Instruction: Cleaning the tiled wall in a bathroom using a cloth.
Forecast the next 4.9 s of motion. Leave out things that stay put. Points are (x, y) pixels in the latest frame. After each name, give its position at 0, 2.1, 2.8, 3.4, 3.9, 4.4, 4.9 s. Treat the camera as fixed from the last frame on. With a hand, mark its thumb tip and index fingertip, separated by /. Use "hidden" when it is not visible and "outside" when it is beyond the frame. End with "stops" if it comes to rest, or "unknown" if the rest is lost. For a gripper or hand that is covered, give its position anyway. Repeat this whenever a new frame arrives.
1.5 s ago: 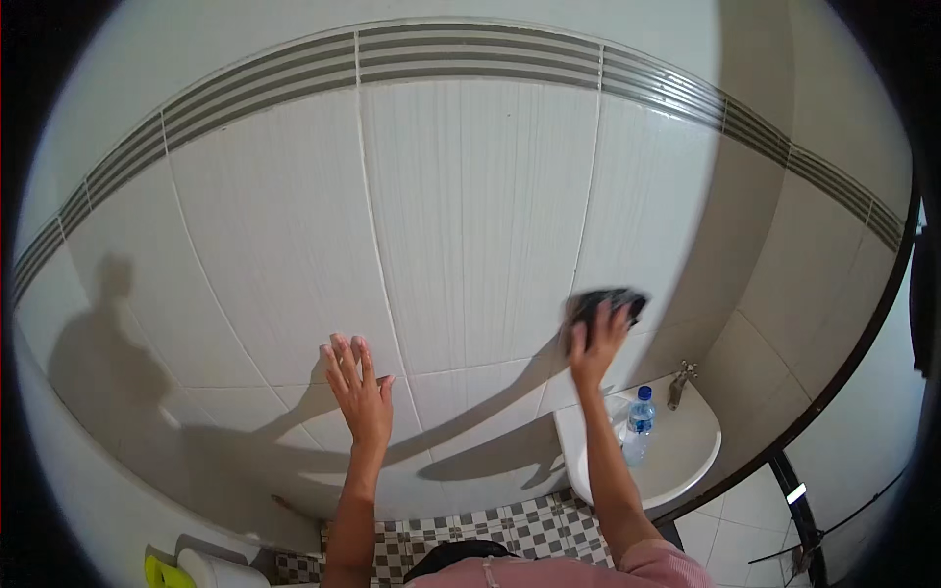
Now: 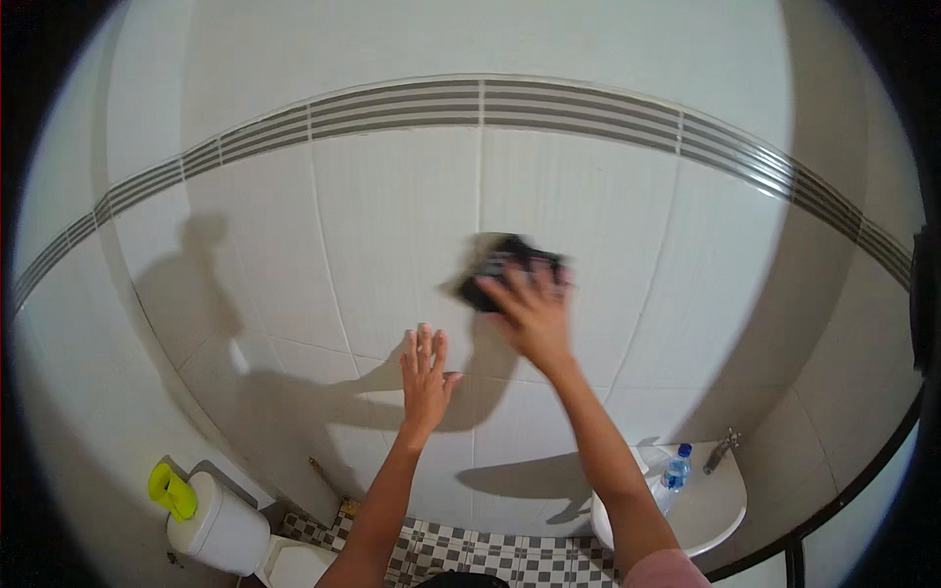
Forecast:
black and grey cloth: (512, 273) (467, 182) (360, 186) (262, 225) (399, 284) (233, 300) (440, 360)
right hand: (499, 313)/(493, 277) (432, 206)/(445, 169) (520, 273)/(532, 244) (523, 288)/(535, 260) stops

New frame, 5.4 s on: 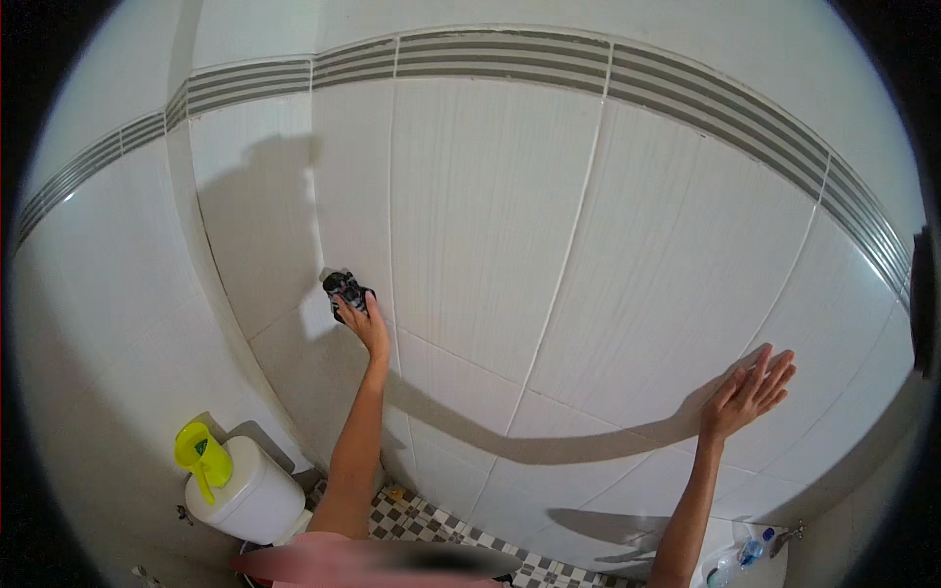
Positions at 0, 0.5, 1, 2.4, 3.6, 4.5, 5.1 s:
black and grey cloth: (347, 294) (578, 410) (396, 247) (620, 369) (836, 420) (802, 418) (758, 492)
left hand: (374, 297)/(340, 294) (581, 446)/(594, 422) (438, 261)/(399, 239) (625, 405)/(645, 374) (588, 376)/(609, 348) (580, 367)/(573, 315) (576, 367)/(561, 314)
right hand: (743, 372)/(766, 347) (744, 372)/(768, 348) (741, 371)/(765, 347) (743, 375)/(763, 353) (832, 405)/(850, 415) (788, 408)/(816, 415) (746, 486)/(768, 489)

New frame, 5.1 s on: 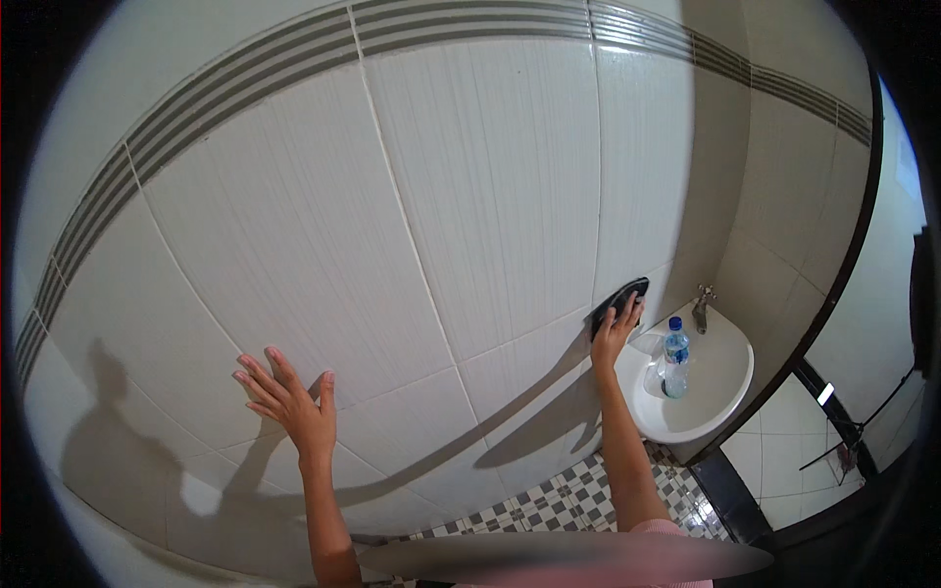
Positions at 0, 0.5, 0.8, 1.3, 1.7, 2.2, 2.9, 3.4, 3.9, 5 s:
black and grey cloth: (619, 307) (470, 370) (636, 298) (430, 408) (616, 285) (387, 446) (327, 408) (422, 398) (258, 385) (331, 439)
right hand: (601, 313)/(627, 297) (437, 392)/(474, 353) (625, 295)/(648, 288) (408, 429)/(417, 402) (600, 283)/(627, 268) (396, 459)/(370, 451) (328, 435)/(300, 418) (427, 420)/(396, 413) (278, 411)/(257, 381) (384, 331)/(375, 299)

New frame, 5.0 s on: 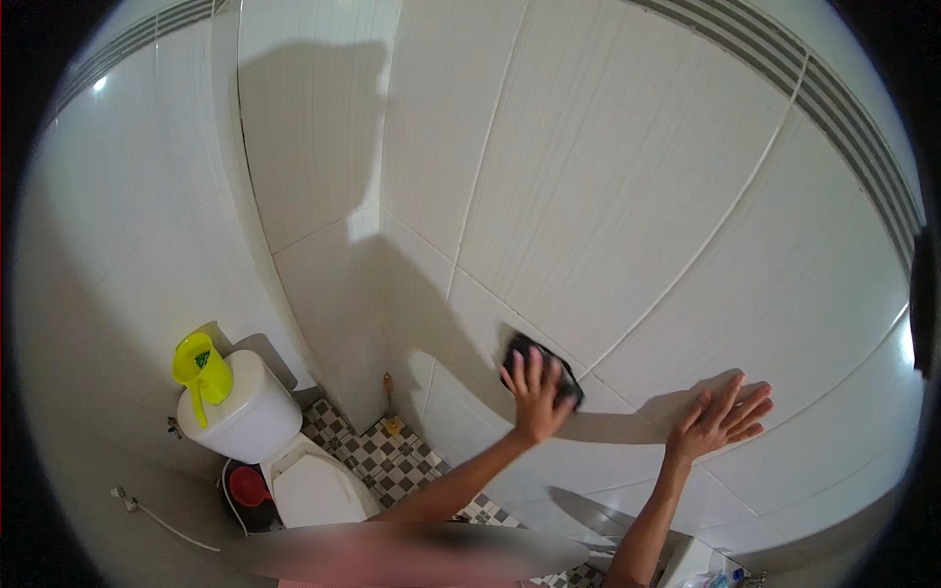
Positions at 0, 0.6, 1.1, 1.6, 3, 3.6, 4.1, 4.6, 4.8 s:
black and grey cloth: (541, 372) (490, 388) (389, 262) (519, 431) (476, 309) (459, 289) (404, 377) (481, 333) (563, 370)
left hand: (569, 390)/(548, 353) (505, 380)/(476, 370) (408, 262)/(382, 252) (496, 401)/(490, 412) (499, 305)/(467, 288) (482, 285)/(441, 266) (413, 359)/(409, 371) (501, 342)/(465, 328) (562, 387)/(536, 338)

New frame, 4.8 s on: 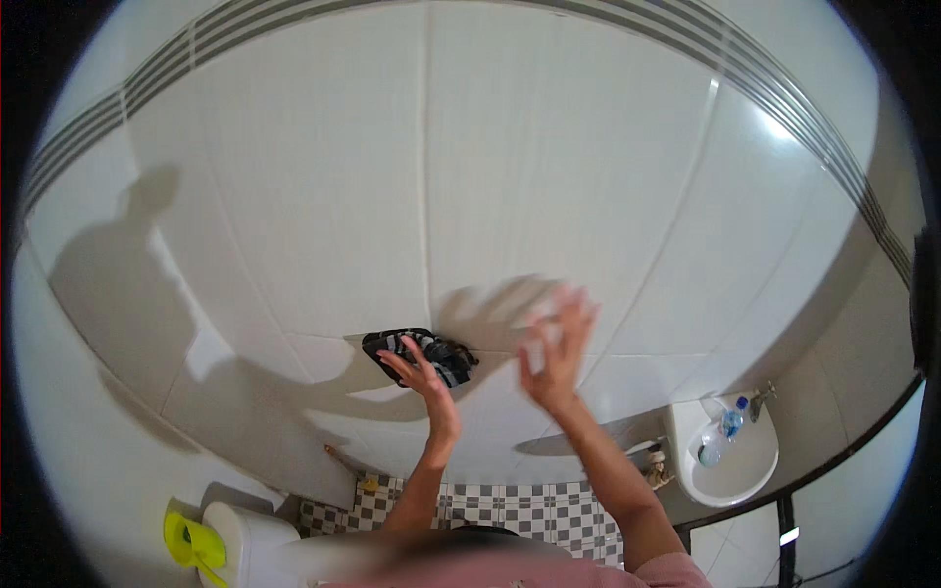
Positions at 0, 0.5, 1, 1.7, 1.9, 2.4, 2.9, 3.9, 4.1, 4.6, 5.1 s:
black and grey cloth: (421, 359) (492, 328) (661, 293) (613, 399) (516, 398) (565, 435) (620, 418) (628, 406) (581, 384) (695, 377) (635, 387)
left hand: (424, 375)/(385, 346) (377, 401)/(375, 339) (356, 361)/(347, 325) (464, 347)/(438, 296) (460, 349)/(435, 296) (474, 349)/(445, 297) (464, 342)/(435, 298) (472, 344)/(445, 299) (471, 344)/(445, 301) stops
right hand: (514, 346)/(516, 317) (453, 364)/(451, 335) (606, 303)/(644, 280) (579, 394)/(618, 391) (473, 414)/(495, 390) (589, 434)/(592, 436) (618, 412)/(638, 415) (643, 396)/(640, 393) (546, 386)/(589, 377) (681, 378)/(704, 370) (617, 385)/(647, 378)

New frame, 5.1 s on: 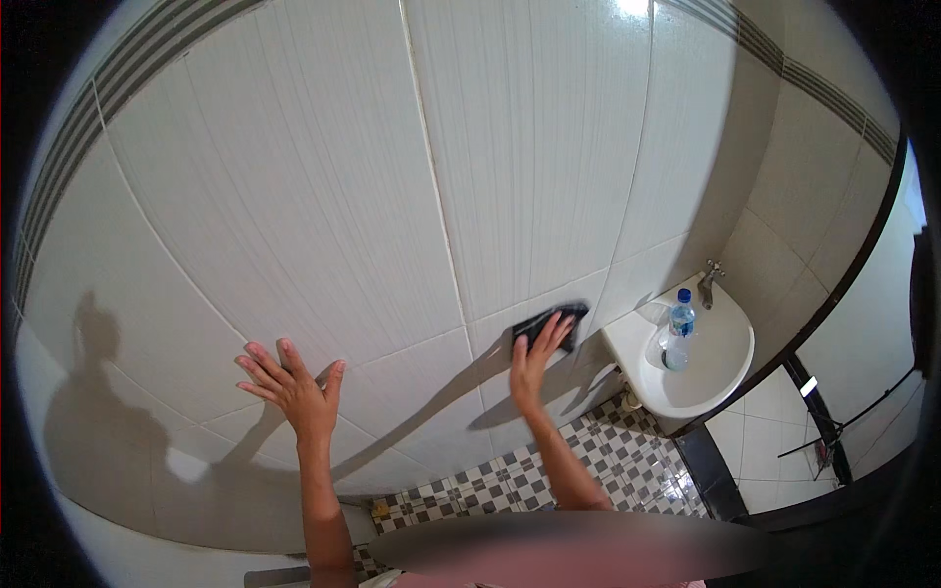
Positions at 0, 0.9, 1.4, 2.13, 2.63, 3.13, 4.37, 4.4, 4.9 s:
black and grey cloth: (548, 329) (679, 135) (505, 286) (627, 146) (747, 83) (691, 115) (742, 188) (741, 197) (682, 192)
left hand: (342, 362)/(284, 341) (349, 359)/(293, 339) (356, 358)/(298, 337) (473, 301)/(428, 264) (490, 305)/(411, 252) (480, 307)/(403, 256) (476, 308)/(407, 253) (478, 306)/(409, 252) (481, 301)/(413, 247)
right hand: (526, 336)/(559, 315) (647, 121)/(682, 106) (467, 321)/(477, 280) (585, 161)/(613, 120) (729, 60)/(748, 51) (657, 136)/(678, 97) (737, 166)/(749, 162) (739, 176)/(749, 174) (670, 180)/(698, 168)

